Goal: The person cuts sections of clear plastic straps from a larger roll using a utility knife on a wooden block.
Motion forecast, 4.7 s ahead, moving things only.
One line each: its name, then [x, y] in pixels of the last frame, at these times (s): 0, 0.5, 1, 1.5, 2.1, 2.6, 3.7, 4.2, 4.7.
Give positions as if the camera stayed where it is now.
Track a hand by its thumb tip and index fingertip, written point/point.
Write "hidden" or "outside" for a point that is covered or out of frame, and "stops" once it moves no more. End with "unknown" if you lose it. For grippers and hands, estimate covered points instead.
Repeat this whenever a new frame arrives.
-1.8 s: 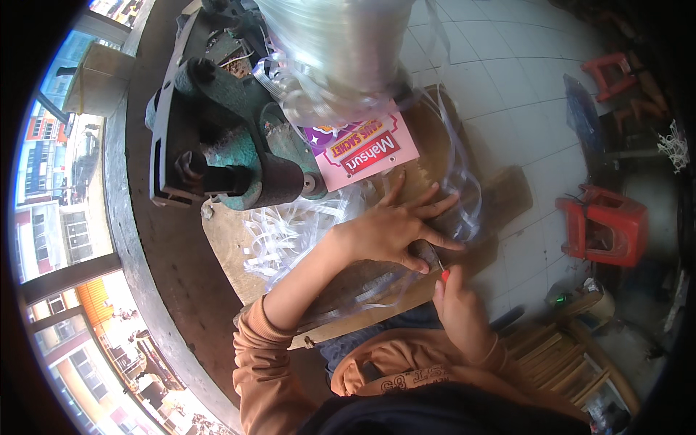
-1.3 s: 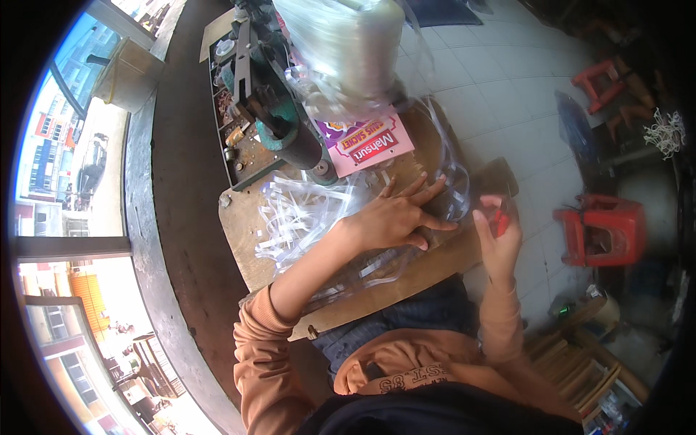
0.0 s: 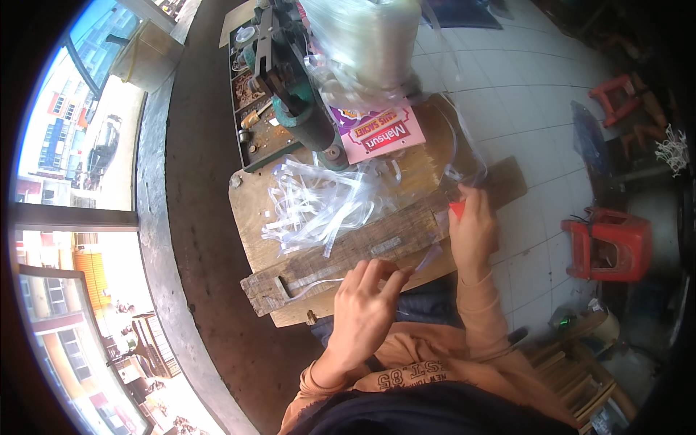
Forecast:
red utility knife: [458, 209] [500, 227] [465, 311] [491, 260] [548, 251] [541, 264] [543, 269] [495, 85] [485, 176]
short clear plastic strap: [375, 274] [347, 199] hidden hidden hidden hidden hidden hidden hidden
long clear plastic strap: [465, 176] [476, 173] [439, 200] [460, 218] [468, 304] [525, 221] [492, 301] [456, 220] [586, 289]
left hand: [392, 286]/[402, 272] [351, 198]/[355, 182] [452, 237]/[458, 217] [463, 329]/[468, 329] [375, 355]/[374, 355] [347, 297]/[346, 268] [421, 347]/[417, 352] [393, 370]/[392, 374] [383, 340]/[386, 339]
right hand: [452, 208]/[461, 187] [484, 209]/[481, 198] [458, 326]/[443, 313] [490, 269]/[457, 248] [571, 214]/[563, 221] [539, 243]/[527, 247] [559, 237]/[537, 249] [483, 15]/[447, 20] unknown

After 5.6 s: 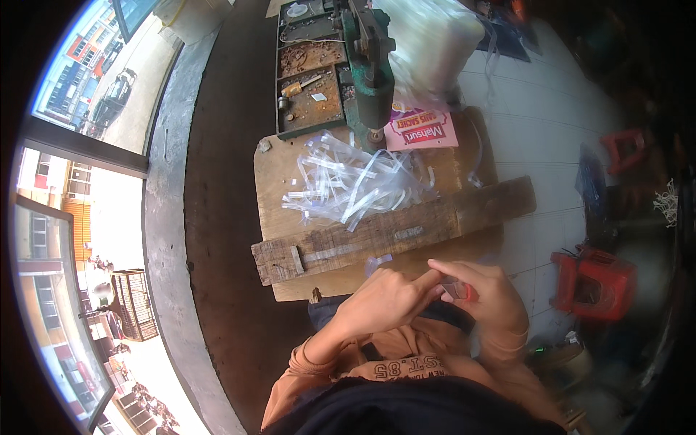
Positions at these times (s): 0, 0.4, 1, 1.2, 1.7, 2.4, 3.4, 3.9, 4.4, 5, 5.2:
red utility knife: [464, 291] [531, 278] [524, 260] [505, 274] [492, 296] [490, 280] [447, 307] [449, 301] [435, 312] [421, 303] [416, 302]
long clear plastic strap: [440, 281] [456, 286] [449, 249] [437, 268] [431, 291] [432, 291] [411, 277] [415, 273] [405, 278] [396, 268] [393, 267]
left hand: [434, 293]/[426, 286] [409, 298]/[401, 293] [358, 267]/[357, 249] [432, 324]/[438, 301] [386, 278]/[401, 289] [412, 290]/[417, 281] [397, 271]/[412, 255] [384, 269]/[388, 247] [401, 279]/[407, 259] [399, 271]/[403, 258] [395, 270]/[401, 262]
right hand: [448, 290]/[444, 258] [503, 276]/[505, 275] [502, 254]/[501, 255] [473, 270]/[473, 271] [464, 298]/[466, 296] [473, 281]/[471, 269] [437, 289]/[433, 264] [436, 284]/[435, 267] [412, 290]/[421, 272] [410, 284]/[409, 268] [407, 292]/[400, 273]

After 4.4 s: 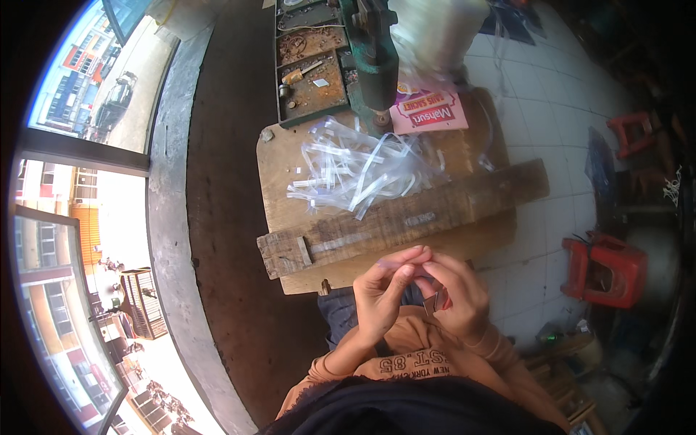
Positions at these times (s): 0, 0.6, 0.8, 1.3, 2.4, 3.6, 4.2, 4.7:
red utility knife: [445, 302] [431, 293] [425, 292] [428, 294] [429, 289] [362, 243] [345, 252] [343, 252]
long clear plastic strap: [413, 268] [404, 257] [400, 256] [400, 264] [402, 264] [326, 247] stops
left hand: [409, 268]/[415, 247] [407, 260]/[411, 246] [403, 259]/[409, 250] [406, 266]/[404, 252] [401, 268]/[395, 240] [310, 257]/[305, 250] [298, 269]/[297, 265] [328, 275]/[328, 269]
right hand: [421, 279]/[430, 260] [419, 273]/[417, 256] [416, 281]/[408, 262] [417, 280]/[409, 254] [423, 276]/[414, 242] [342, 245]/[346, 236] [331, 255]/[335, 243] [330, 253]/[331, 239]

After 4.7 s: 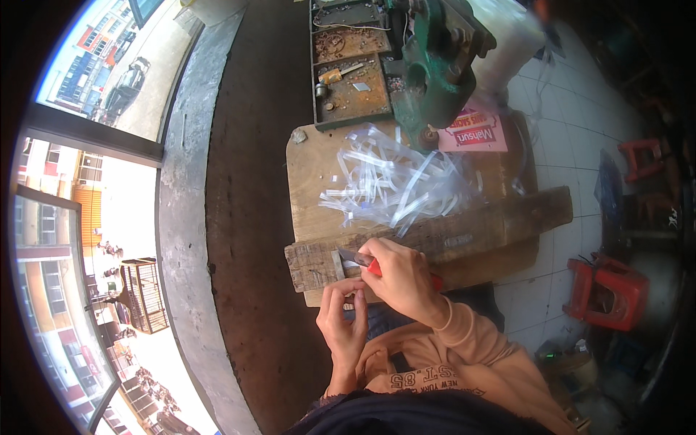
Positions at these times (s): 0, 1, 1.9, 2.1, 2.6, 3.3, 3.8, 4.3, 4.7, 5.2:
red utility knife: [376, 268] [415, 272] [544, 219] [551, 242] [551, 283] [543, 297] [541, 299] [540, 300] [536, 295] [514, 274]
long clear plastic strap: [353, 264] [377, 267] [446, 243] [451, 241] [445, 242] [449, 240] stops
left hand: [358, 290]/[359, 284] [369, 294]/[353, 262] [366, 296]/[376, 261] [365, 295]/[375, 260] [360, 293]/[378, 260] [357, 296]/[376, 261] [366, 315]/[379, 266] [490, 241]/[512, 234] stops
right hand: [362, 267]/[365, 253] [405, 265]/[409, 258] [535, 214]/[545, 212] [533, 219]/[540, 211] [522, 247]/[518, 212] [518, 262]/[500, 222] [518, 262]/[499, 223] [510, 261]/[498, 223] [511, 263]/[502, 225] [507, 267]/[515, 252]

